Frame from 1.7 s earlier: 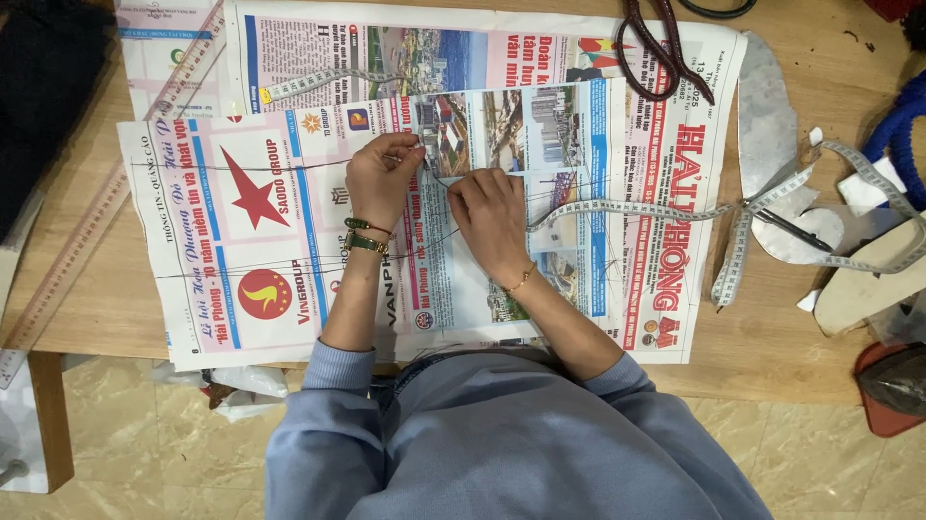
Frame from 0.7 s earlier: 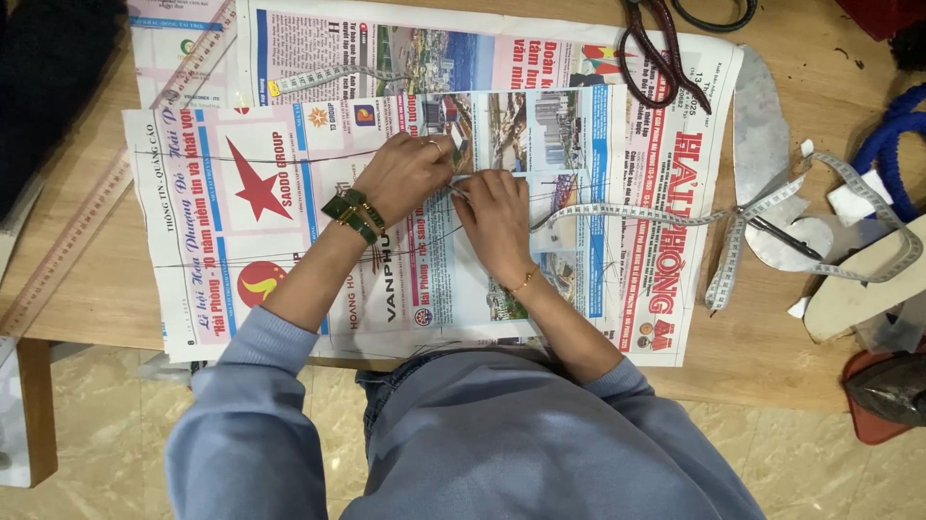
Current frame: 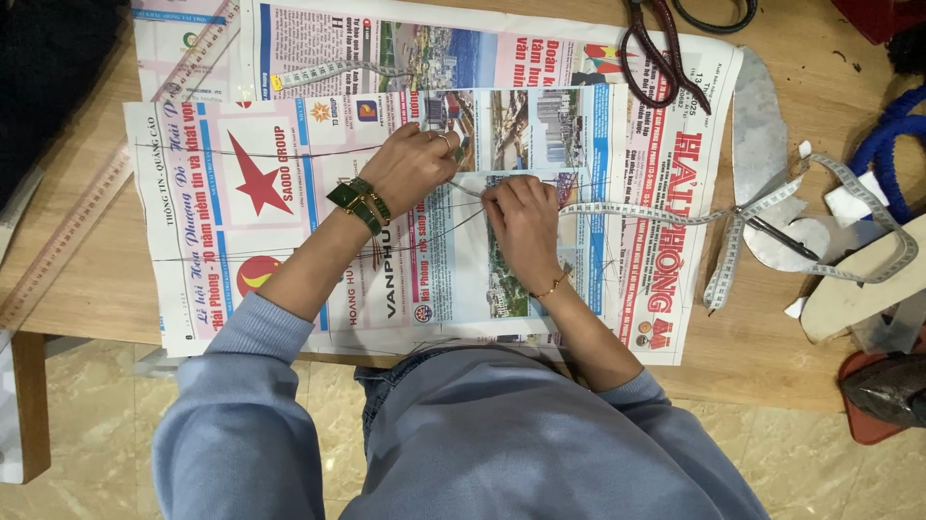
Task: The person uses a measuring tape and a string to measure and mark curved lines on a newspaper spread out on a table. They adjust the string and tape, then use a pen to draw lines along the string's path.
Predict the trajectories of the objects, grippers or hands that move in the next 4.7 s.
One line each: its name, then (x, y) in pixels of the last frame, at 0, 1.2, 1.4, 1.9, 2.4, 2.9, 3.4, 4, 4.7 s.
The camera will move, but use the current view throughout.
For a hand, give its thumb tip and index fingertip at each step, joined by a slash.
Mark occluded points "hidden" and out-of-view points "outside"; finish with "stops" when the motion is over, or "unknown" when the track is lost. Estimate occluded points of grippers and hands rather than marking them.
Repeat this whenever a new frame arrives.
white measuring tape: (634, 211) (640, 210) (639, 209) (639, 211) (682, 217) (706, 210) stops
left hand: (452, 161)/(442, 174) (478, 179)/(479, 187) (478, 180)/(482, 185) (519, 179)/(514, 189) (515, 175)/(514, 190) (521, 173)/(513, 189) stops
right hand: (486, 198)/(486, 199) (518, 200)/(520, 202) (518, 201)/(520, 203) (522, 202)/(526, 203) (590, 197)/(597, 199) (627, 181)/(623, 179) stops

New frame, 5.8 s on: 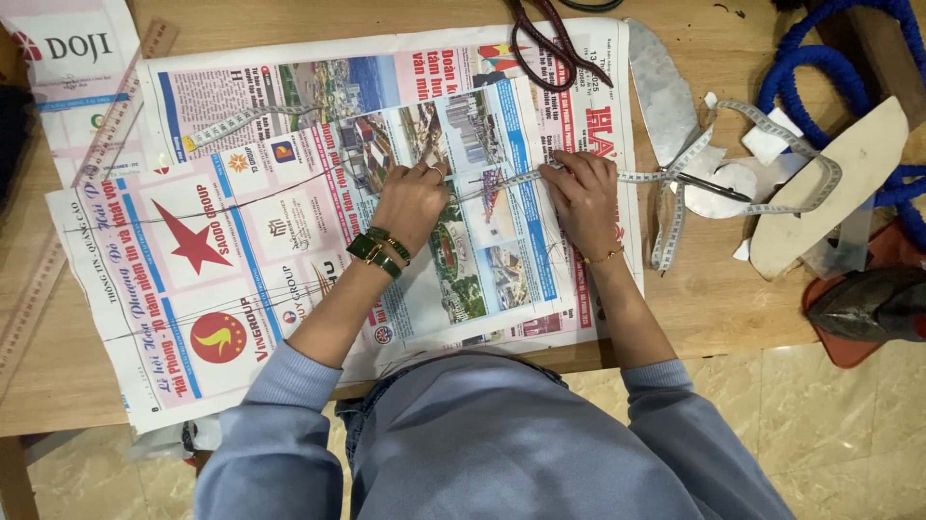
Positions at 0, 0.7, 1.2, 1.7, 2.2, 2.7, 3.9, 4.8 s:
white measuring tape: (634, 176) (750, 165) (740, 192) stops
newspaper sheet with red star logo: (314, 248) (314, 248) (314, 248) (324, 220) (277, 215) (277, 210) (287, 251) (240, 242)
black pen: (715, 188) (715, 188) (715, 188) (715, 188) (715, 188) (715, 188) (726, 150) (505, 233)
left hand: (437, 194)/(440, 198) (444, 327)/(430, 281) (442, 351)/(447, 301) (412, 333)/(444, 300) (335, 338)/(350, 288) (338, 344)/(343, 285) (286, 374)/(297, 345) (337, 395)/(324, 396)
right hand: (549, 175)/(540, 169) outside/(924, 165) (577, 158)/(593, 126) (561, 204)/(589, 176) (528, 251)/(529, 225) (588, 300)/(600, 280) (742, 176)/(737, 165) (482, 254)/(482, 240)

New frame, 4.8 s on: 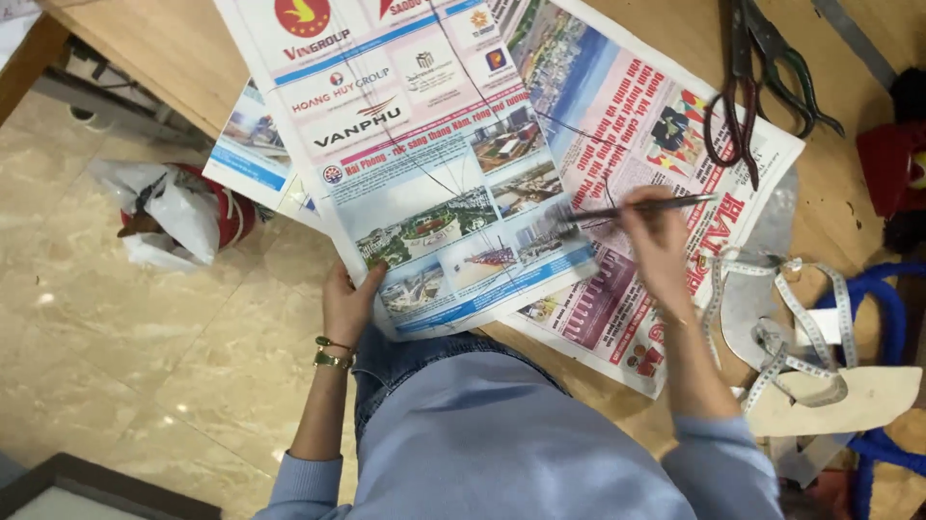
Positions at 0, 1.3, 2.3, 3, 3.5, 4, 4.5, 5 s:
black pen: (639, 208) (522, 159) (515, 167) (516, 171) (516, 174) (517, 175) (530, 171) (533, 170)
left hand: (384, 263)/(366, 260) (464, 230)/(433, 184) stops
right hand: (613, 211)/(620, 200) (500, 155)/(486, 150) (483, 161)/(494, 165) (479, 166)/(489, 171) (487, 160)/(497, 167) (490, 158)/(499, 166) (502, 151)/(510, 161) (510, 147)/(516, 160)

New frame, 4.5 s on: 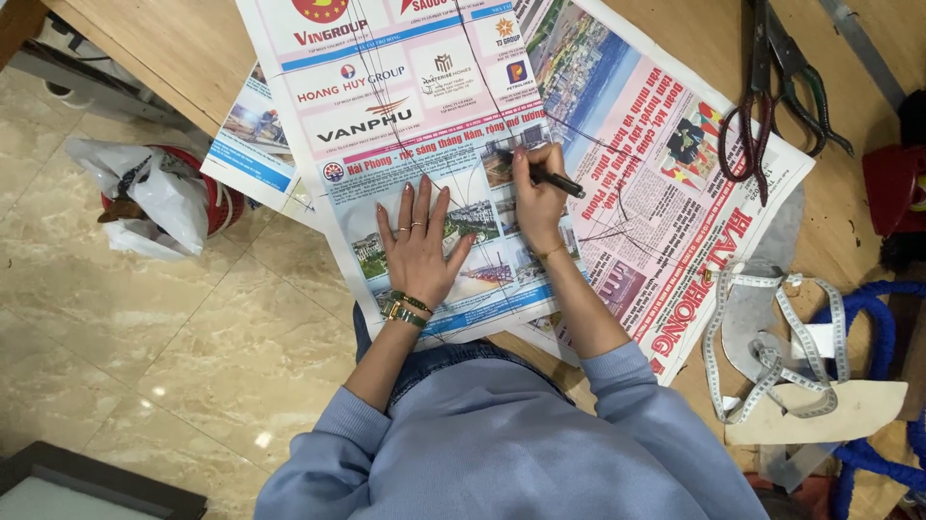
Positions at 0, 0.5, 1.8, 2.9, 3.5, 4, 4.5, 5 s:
newspaper sheet with red star logo: (407, 91) (407, 91) (407, 91) (407, 91) (407, 91) (396, 96) (400, 91) (353, 72)
newspaper sheet with red Hai Phong masthead: (624, 168) (624, 168) (624, 168) (624, 168) (624, 168) (624, 168) (609, 193) (543, 208)
black pen: (547, 175) (551, 175) (529, 179) (551, 170) (589, 169) (655, 289) (619, 307) (539, 340)
left hand: (478, 233)/(447, 186) (478, 232)/(447, 187) (475, 232)/(447, 187) (477, 233)/(447, 187) (477, 231)/(449, 185) (464, 231)/(442, 182) (447, 228)/(429, 180) (365, 191)/(357, 137)
right hand: (520, 153)/(526, 163) (528, 150)/(533, 164) (491, 173)/(502, 182) (523, 151)/(530, 163) (573, 146)/(575, 156) (646, 275)/(643, 253) (602, 295)/(606, 276) (518, 337)/(522, 310)

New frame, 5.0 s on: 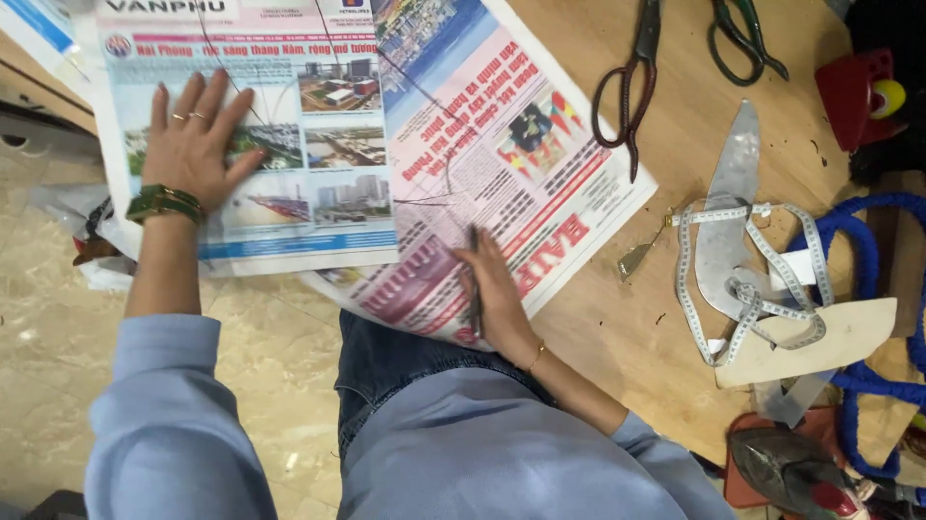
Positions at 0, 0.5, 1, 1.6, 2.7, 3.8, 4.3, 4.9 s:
newspaper sheet with red star logo: (234, 22) (230, 83) stops
newspaper sheet with red Hai Phong masthead: (460, 144) (435, 154) (428, 144) stops
black pen: (475, 283) (480, 204) (470, 189) (468, 189) (473, 182) (475, 180) (478, 179) (483, 174)
left hand: (265, 146)/(250, 91) (370, 172)/(334, 123) (367, 172)/(334, 125) stops
right hand: (453, 283)/(452, 254) (453, 207)/(449, 200) (434, 196)/(444, 197) (429, 196)/(439, 199) (432, 182)/(441, 184) (433, 173)/(443, 176) (438, 168)/(446, 174) (450, 158)/(456, 167)

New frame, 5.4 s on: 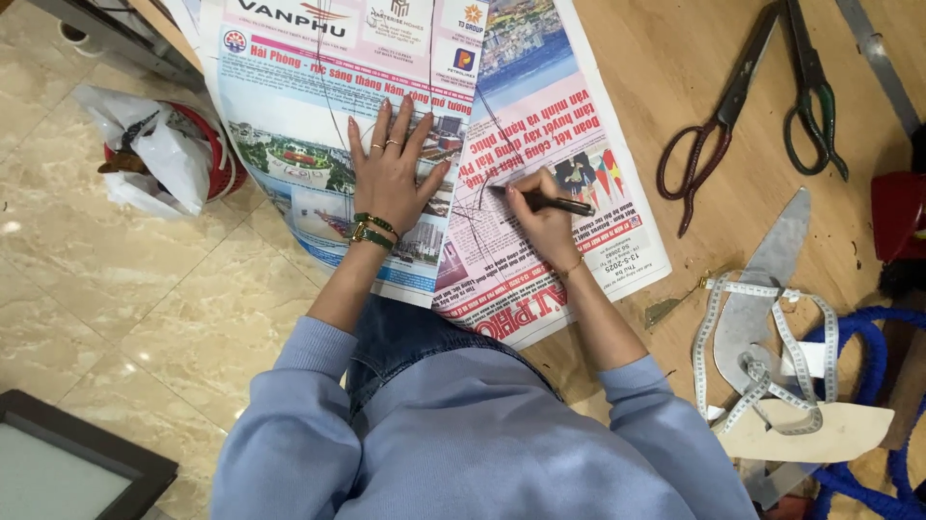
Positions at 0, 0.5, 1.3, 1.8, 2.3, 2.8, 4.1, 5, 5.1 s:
newspaper sheet with red star logo: (350, 51) (350, 51) (350, 51) (350, 51) (350, 51) (350, 51) (350, 51) (401, 20) (399, 18)
newspaper sheet with red Hai Phong masthead: (518, 155) (518, 155) (518, 155) (518, 155) (518, 155) (518, 155) (518, 155) (614, 114) (619, 121)
black pen: (546, 201) (550, 196) (557, 193) (560, 197) (546, 200) (556, 190) (619, 153) (598, 283) (584, 319)
left hand: (450, 160)/(431, 111) (449, 161)/(432, 111) (450, 160)/(432, 111) (449, 160)/(431, 111) (448, 161)/(430, 111) (448, 160)/(430, 112) (452, 162)/(429, 110) (427, 156)/(449, 137) (392, 131)/(414, 117)
right hand: (510, 188)/(516, 195) (512, 182)/(518, 191) (530, 171)/(534, 180) (531, 176)/(533, 186) (509, 187)/(516, 197) (524, 173)/(528, 183) (611, 142)/(615, 125) (588, 256)/(613, 259) (584, 288)/(606, 297)

